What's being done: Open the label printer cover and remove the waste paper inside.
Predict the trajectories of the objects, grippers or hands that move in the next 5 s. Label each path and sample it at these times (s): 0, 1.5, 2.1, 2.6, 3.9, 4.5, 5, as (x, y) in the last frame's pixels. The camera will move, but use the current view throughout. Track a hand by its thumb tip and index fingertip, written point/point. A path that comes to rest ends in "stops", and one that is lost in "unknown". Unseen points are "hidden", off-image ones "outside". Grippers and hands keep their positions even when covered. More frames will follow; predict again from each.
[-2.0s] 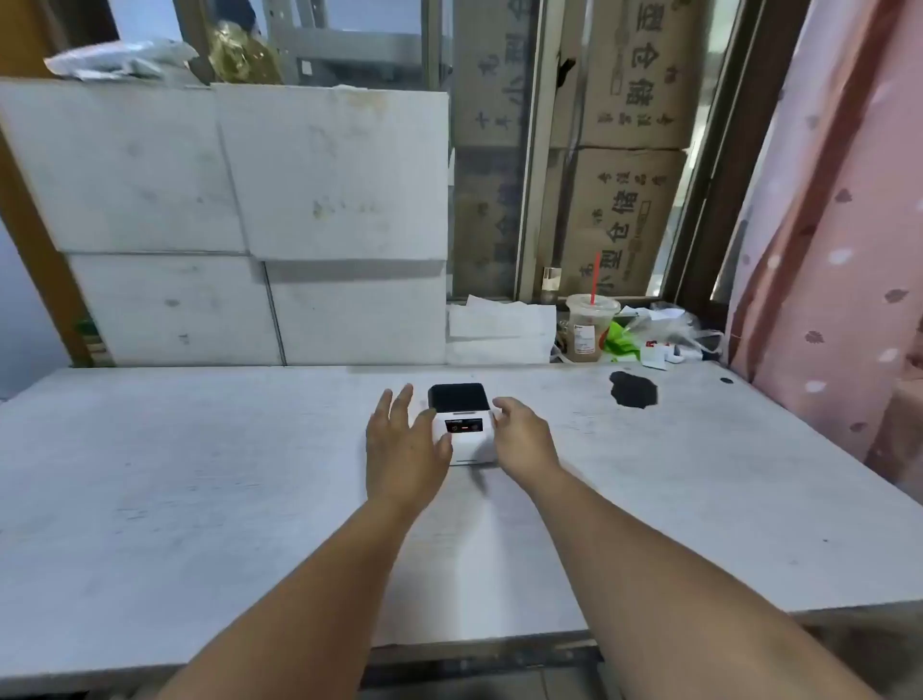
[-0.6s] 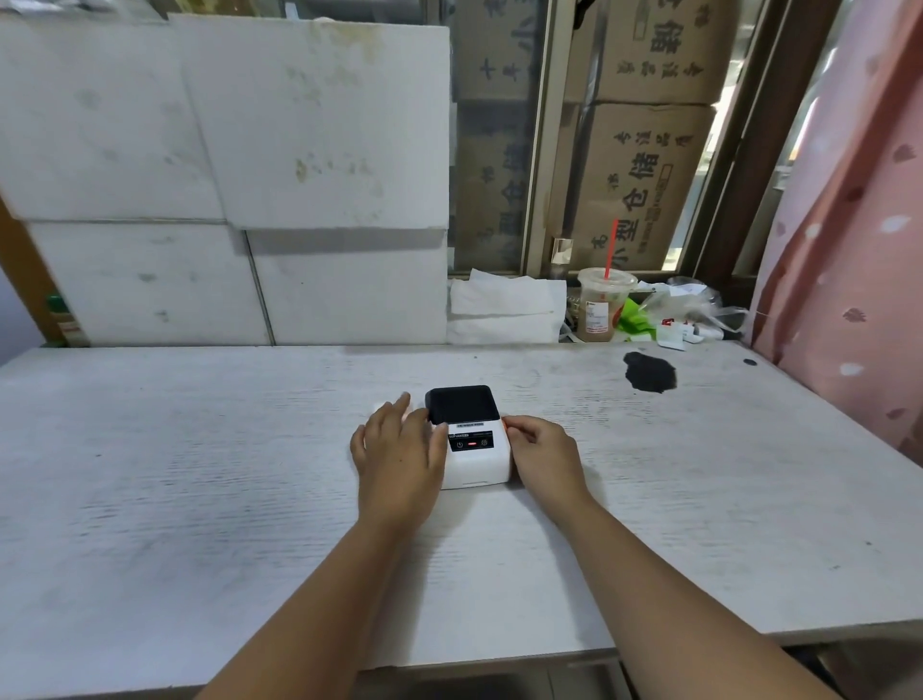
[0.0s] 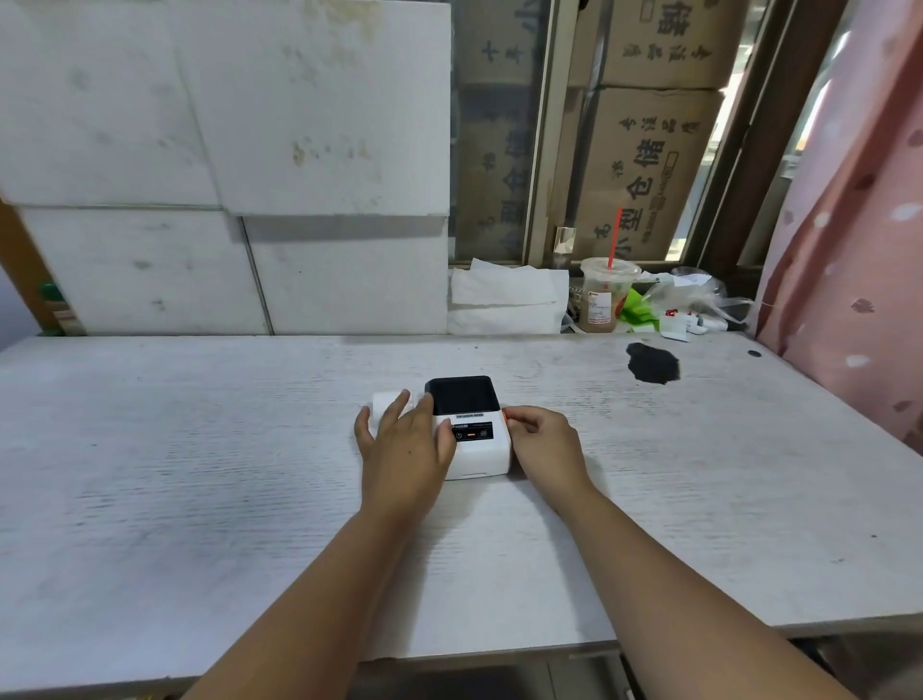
white label printer with black lid: (467, 427) (466, 427) (475, 442) (479, 441) (480, 447) stops
left hand: (437, 417)/(429, 388) (443, 420)/(431, 426) (439, 417)/(437, 425) (455, 423)/(449, 417) (462, 434)/(476, 422) (450, 432)/(456, 447) (450, 433)/(464, 441)
right hand: (513, 424)/(493, 413) (509, 422)/(492, 422) (515, 409)/(506, 395) (495, 415)/(511, 392) (498, 415)/(483, 410) (473, 424)/(465, 437) (467, 429)/(457, 430)

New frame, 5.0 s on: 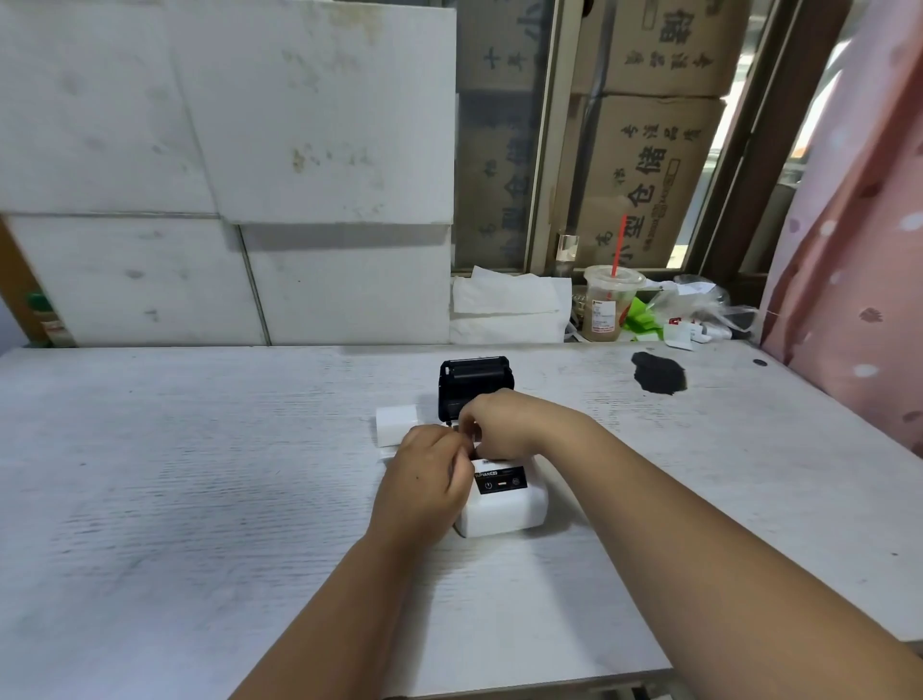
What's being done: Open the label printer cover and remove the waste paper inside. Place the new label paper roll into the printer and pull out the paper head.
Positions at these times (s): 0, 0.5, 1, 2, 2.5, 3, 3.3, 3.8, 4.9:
white label paper roll: (397, 424) (397, 424) (397, 424) (402, 423) (409, 417) (440, 403) (453, 414) (442, 408) (468, 389)
small white waste paper tube: hidden (491, 397) (559, 422) (561, 434) (572, 430) stops
left hand: (459, 450)/(471, 457) (470, 444)/(487, 433) (471, 443)/(478, 434) (429, 425)/(382, 391) (427, 428)/(406, 389) (461, 402)/(442, 383) (483, 422)/(458, 403) (465, 413)/(443, 391) (472, 405)/(462, 354)
right hand: (474, 445)/(464, 445) (483, 399)/(477, 396) (561, 424)/(546, 414) (568, 428)/(561, 399) (570, 422)/(558, 402) (570, 413)/(559, 393) (538, 408)/(535, 402) (456, 397)/(454, 373) (483, 392)/(490, 377)

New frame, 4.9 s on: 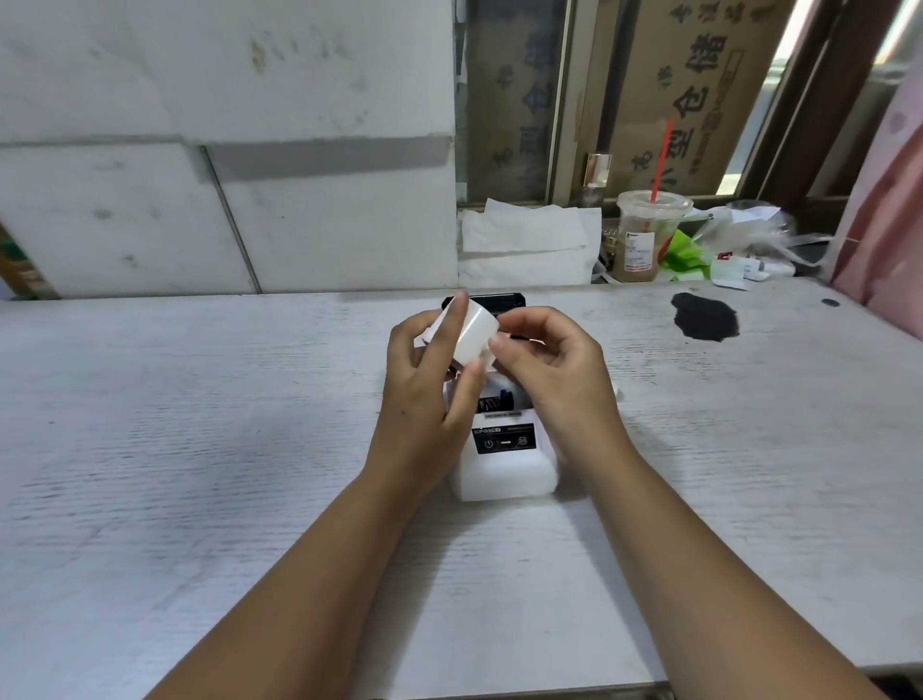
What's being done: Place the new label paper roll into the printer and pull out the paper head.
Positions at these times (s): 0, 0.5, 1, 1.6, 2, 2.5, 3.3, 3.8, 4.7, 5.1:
white label paper roll: (464, 332) (473, 335) (484, 355) (485, 346) (492, 358) (490, 371) (505, 375) (500, 390) stops
left hand: (472, 354)/(459, 289) (488, 362)/(466, 309) (497, 384)/(473, 309) (481, 376)/(463, 298) (494, 390)/(480, 311) (453, 386)/(454, 382) (484, 398)/(487, 403) (466, 398)/(469, 409) (483, 403)/(495, 394) (488, 393)/(478, 338)
right hand: (486, 337)/(495, 318) (476, 343)/(499, 309) (472, 358)/(475, 317) (476, 350)/(491, 317) (477, 368)/(489, 290) (481, 386)/(470, 323) (499, 395)/(468, 345) (508, 409)/(470, 362) (497, 361)/(490, 360) (505, 339)/(487, 329)

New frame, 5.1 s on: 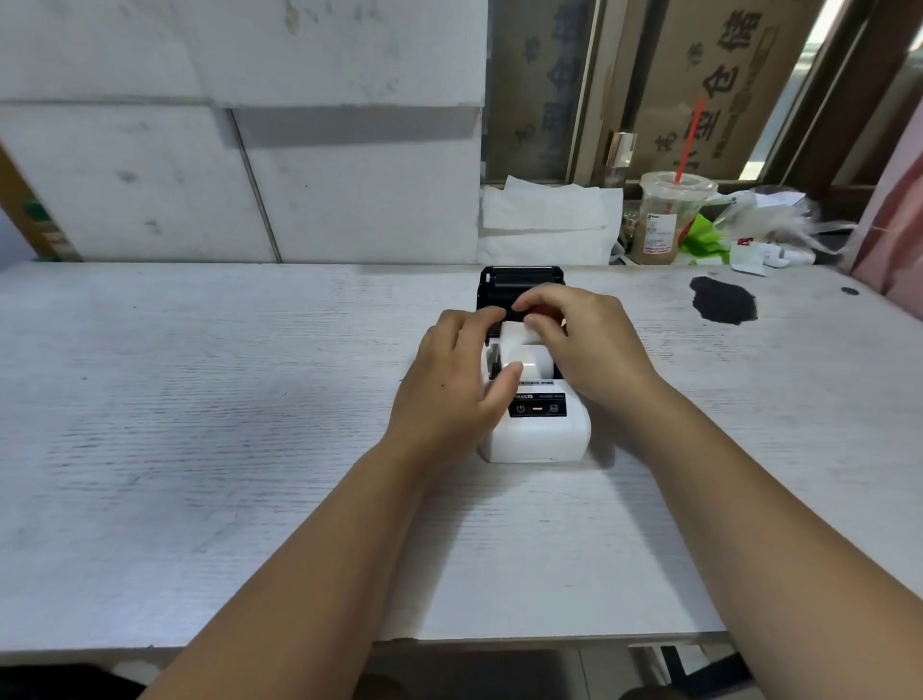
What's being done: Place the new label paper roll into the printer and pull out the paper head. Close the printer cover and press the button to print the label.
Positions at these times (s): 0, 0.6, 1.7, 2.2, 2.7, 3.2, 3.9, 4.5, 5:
left hand: (514, 362)/(504, 309) (512, 364)/(519, 341) (527, 355)/(535, 355) (524, 367)/(528, 376) (522, 377)/(521, 386) (524, 369)/(520, 378) (525, 367)/(519, 378) (525, 366)/(521, 381) (521, 366)/(512, 385)
right hand: (530, 312)/(512, 301) (542, 327)/(527, 318) (535, 369)/(522, 350) (559, 367)/(542, 354) (568, 297)/(550, 271) (543, 345)/(527, 327) (539, 356)/(523, 323) (538, 358)/(527, 328) (537, 360)/(527, 331)

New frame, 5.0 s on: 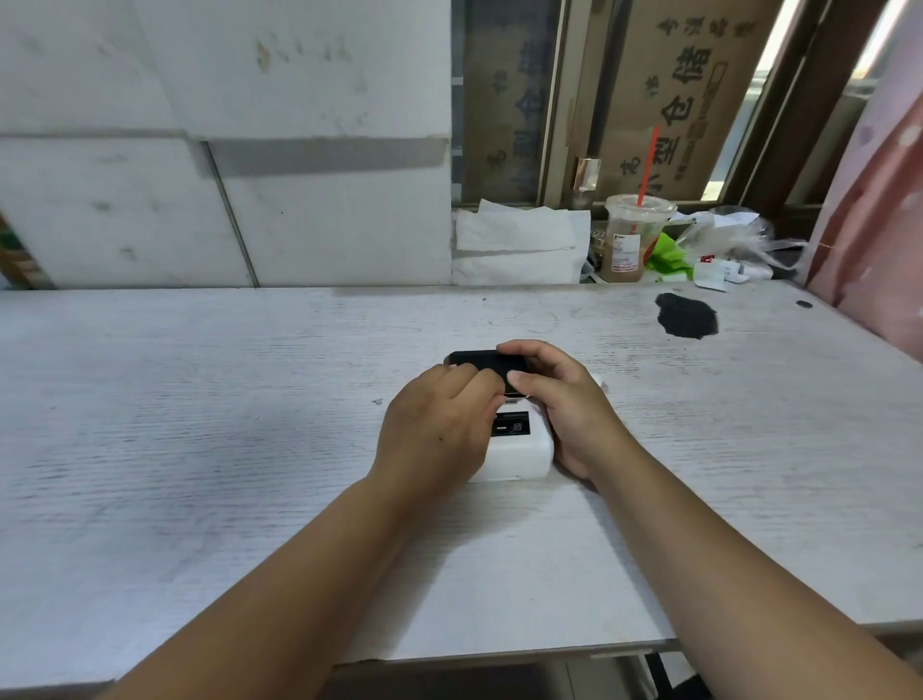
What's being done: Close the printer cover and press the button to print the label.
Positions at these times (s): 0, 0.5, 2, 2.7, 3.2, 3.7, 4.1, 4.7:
white label printer with black lid: (503, 414) (498, 406) (487, 400) stops
left hand: (486, 386)/(480, 403) (491, 386)/(485, 366) (480, 403)/(448, 328) (472, 405)/(446, 335) stops
right hand: (505, 378)/(493, 350) (506, 368)/(509, 341) (501, 411)/(501, 335) (510, 405)/(499, 338) stops

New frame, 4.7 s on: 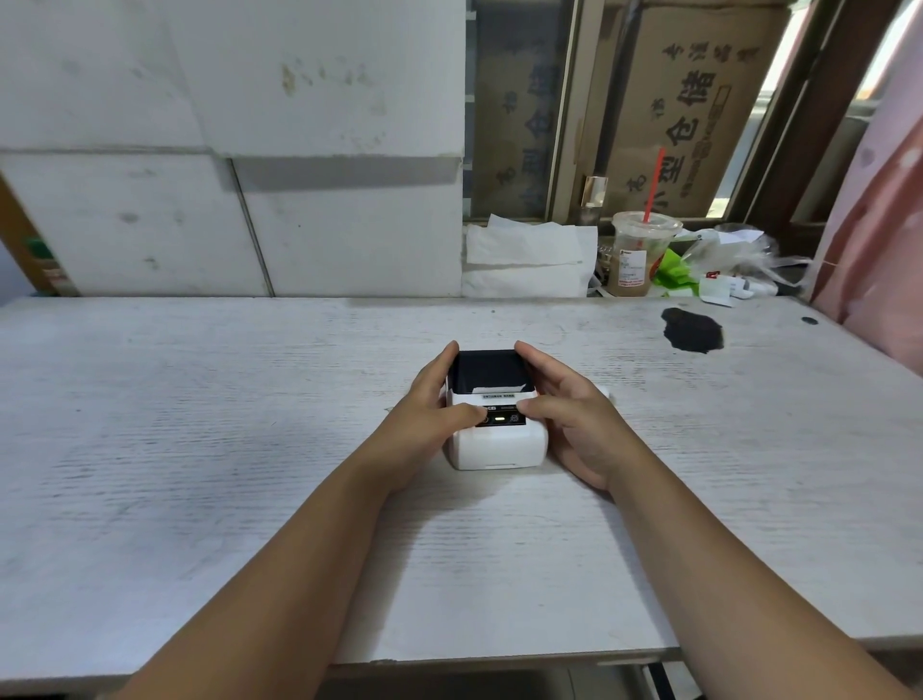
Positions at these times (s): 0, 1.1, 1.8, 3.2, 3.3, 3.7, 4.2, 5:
left hand: (479, 410)/(458, 342) (477, 401)/(457, 340) (475, 401)/(456, 343) (456, 392)/(453, 345) (455, 392)/(454, 344) (456, 391)/(456, 343) (459, 390)/(456, 343) (473, 392)/(456, 342)

